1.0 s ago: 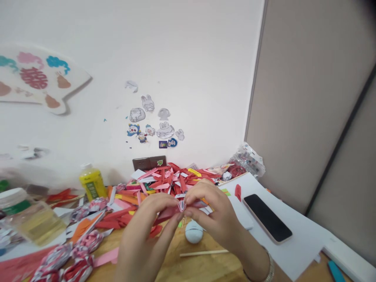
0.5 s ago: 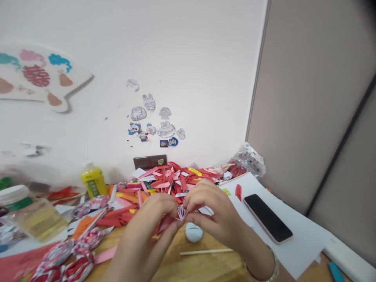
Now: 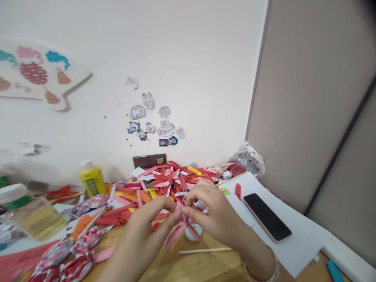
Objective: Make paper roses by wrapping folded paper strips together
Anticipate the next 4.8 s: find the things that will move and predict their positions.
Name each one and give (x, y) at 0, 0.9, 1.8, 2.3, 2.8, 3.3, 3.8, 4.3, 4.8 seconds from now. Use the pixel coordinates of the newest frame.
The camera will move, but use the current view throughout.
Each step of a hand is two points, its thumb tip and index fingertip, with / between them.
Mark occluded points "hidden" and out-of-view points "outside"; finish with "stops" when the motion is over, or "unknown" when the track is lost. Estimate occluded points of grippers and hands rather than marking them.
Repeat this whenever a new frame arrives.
pink and white folded paper flower: (183, 219) (181, 215) (183, 215) (181, 212) (182, 212) (175, 223) (171, 216) (171, 214) (172, 201)
left hand: (181, 209)/(178, 221) (178, 209)/(178, 221) (177, 209)/(180, 217) (176, 208)/(174, 220) (175, 210)/(175, 222) (176, 208)/(175, 216) (173, 198)/(166, 208) (175, 196)/(167, 207) (164, 189)/(161, 198)
right hand: (182, 207)/(191, 213) (184, 204)/(186, 208) (186, 205)/(184, 211) (189, 206)/(187, 214) (192, 211)/(188, 215) (187, 215)/(177, 223) (178, 214)/(174, 220) (178, 211)/(170, 217) (187, 192)/(184, 183)

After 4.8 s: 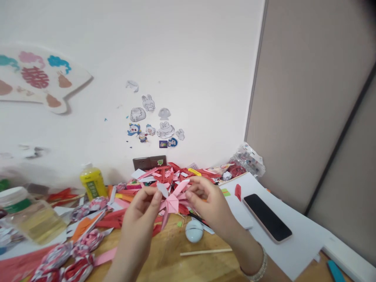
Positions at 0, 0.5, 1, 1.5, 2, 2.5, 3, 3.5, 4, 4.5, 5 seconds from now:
pink and white folded paper flower: (172, 202) (185, 210) (192, 214) (182, 203) (182, 203) (182, 203) (181, 204) (179, 210) (176, 218) (177, 223) (175, 225)
left hand: (164, 191)/(161, 199) (178, 200)/(179, 201) (186, 212)/(190, 213) (184, 207)/(183, 211) (178, 210)/(181, 202) (176, 207)/(178, 206) (179, 210)/(179, 208) (178, 211)/(176, 221) (173, 210)/(173, 217) (172, 215)/(176, 222) (171, 215)/(176, 220)
right hand: (187, 193)/(184, 184) (189, 200)/(181, 194) (198, 186)/(192, 186) (189, 194)/(184, 189) (184, 200)/(183, 201) (183, 203)/(184, 204) (183, 204)/(184, 205) (182, 208)/(184, 214) (183, 207)/(182, 212) (186, 214)/(182, 217) (183, 214)/(181, 220)

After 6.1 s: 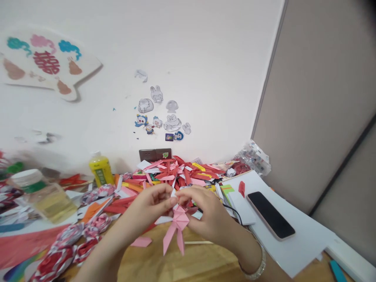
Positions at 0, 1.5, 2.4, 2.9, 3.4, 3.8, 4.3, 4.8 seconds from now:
pink and white folded paper flower: (179, 219) (180, 220) (175, 206) (189, 208) (189, 207) (189, 197) (188, 202) (191, 217)
left hand: (183, 198)/(174, 204) (180, 194)/(173, 202) (169, 186)/(167, 191) (173, 200)/(181, 201) (183, 204)/(189, 197) (187, 197)/(186, 193) (185, 201)/(185, 202) (191, 207)/(189, 217)
right hand: (184, 211)/(174, 204) (183, 215)/(175, 221) (192, 208)/(172, 201) (197, 191)/(198, 201) (188, 201)/(195, 202) (191, 195)/(193, 194) (193, 197)/(195, 198) (194, 211)/(198, 212)

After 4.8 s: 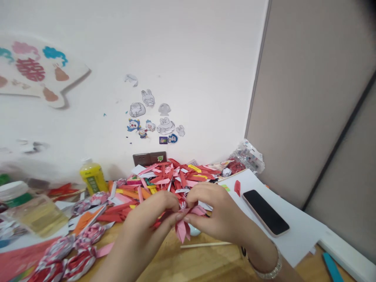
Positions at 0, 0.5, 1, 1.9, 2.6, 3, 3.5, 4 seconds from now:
pink and white folded paper flower: (183, 222) (185, 223) (180, 223) (175, 227) (171, 230) (174, 230) (175, 224) (168, 212)
left hand: (182, 211)/(181, 221) (180, 210)/(182, 217) (176, 211)/(179, 220) (170, 209)/(173, 199) (172, 203)/(164, 212) (174, 203)/(165, 210) (172, 198)/(164, 207) (160, 192)/(160, 195)
right hand: (186, 215)/(190, 216) (186, 210)/(191, 216) (185, 208)/(192, 215) (184, 214)/(180, 221) (177, 219)/(170, 230) (175, 219)/(167, 229) (178, 214)/(164, 220) (186, 203)/(168, 196)

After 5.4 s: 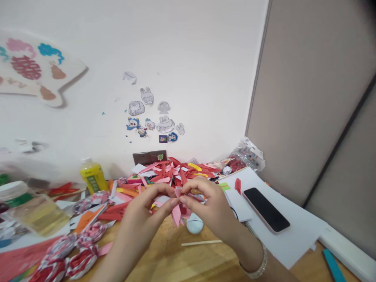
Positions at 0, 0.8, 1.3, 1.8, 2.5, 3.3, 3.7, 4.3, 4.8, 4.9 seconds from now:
pink and white folded paper flower: (179, 204) (179, 212) (179, 216) (178, 219) (178, 220) (172, 226) (173, 225) (175, 230) (169, 227) (167, 227)
left hand: (177, 199)/(176, 197) (178, 207)/(176, 209) (180, 206)/(176, 216) (177, 205)/(175, 214) (175, 211)/(179, 214) (177, 203)/(169, 208) (175, 202)/(168, 208) (177, 206)/(171, 213) (175, 202)/(167, 207) (174, 201)/(166, 206)
right hand: (182, 196)/(181, 195) (180, 204)/(183, 205) (183, 205)/(186, 208) (179, 211)/(180, 209) (181, 213)/(177, 214) (176, 221)/(171, 229) (180, 211)/(166, 221) (180, 218)/(172, 229) (178, 215)/(163, 225) (178, 215)/(160, 225)

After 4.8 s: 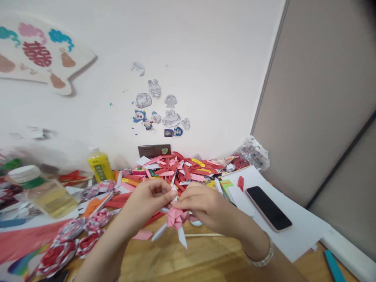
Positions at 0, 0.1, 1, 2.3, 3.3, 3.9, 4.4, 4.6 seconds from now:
pink and white folded paper flower: (176, 217) (174, 216) (187, 200) (183, 197) (181, 212) (183, 212) (184, 210) (182, 203)
left hand: (181, 193)/(173, 198) (181, 192)/(172, 197) (191, 194)/(186, 197) (183, 191)/(181, 194) (182, 198)/(174, 211) (178, 200)/(177, 208) (179, 200)/(175, 207) (175, 195)/(174, 200)
right hand: (185, 206)/(170, 214) (185, 206)/(168, 214) (190, 189)/(184, 192) (188, 192)/(185, 189) (185, 200)/(189, 208) (183, 199)/(186, 198) (186, 194)/(184, 196) (188, 187)/(184, 194)

